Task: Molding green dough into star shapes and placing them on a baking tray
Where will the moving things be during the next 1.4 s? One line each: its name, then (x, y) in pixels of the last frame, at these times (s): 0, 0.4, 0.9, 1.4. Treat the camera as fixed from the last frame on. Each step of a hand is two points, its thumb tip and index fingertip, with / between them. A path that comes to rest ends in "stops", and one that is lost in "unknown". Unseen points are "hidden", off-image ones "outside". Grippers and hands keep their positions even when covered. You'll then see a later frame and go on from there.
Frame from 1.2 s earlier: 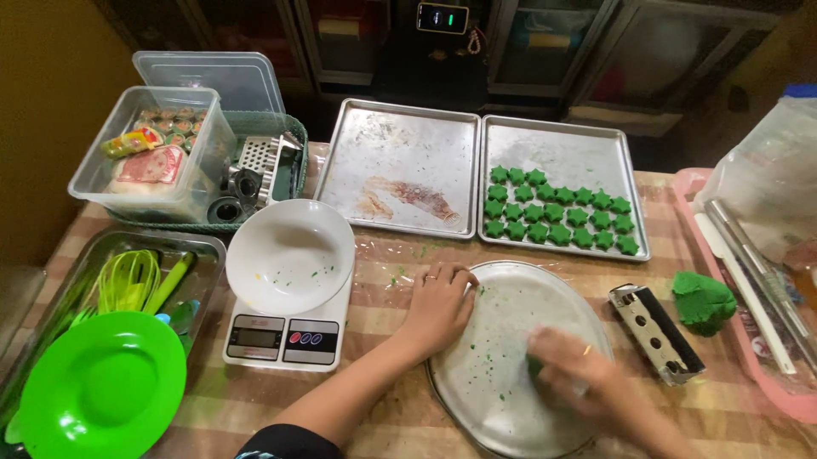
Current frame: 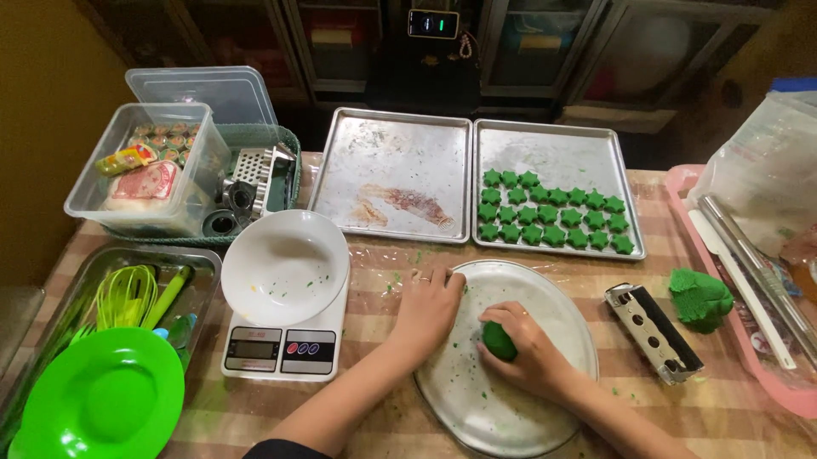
left hand: (445, 288)/(452, 286) (516, 358)/(525, 334) (518, 378)/(502, 374) (495, 382)/(497, 370)
right hand: (479, 346)/(481, 319) (538, 299)/(534, 286) (527, 299)/(523, 292) (526, 301)/(525, 294)

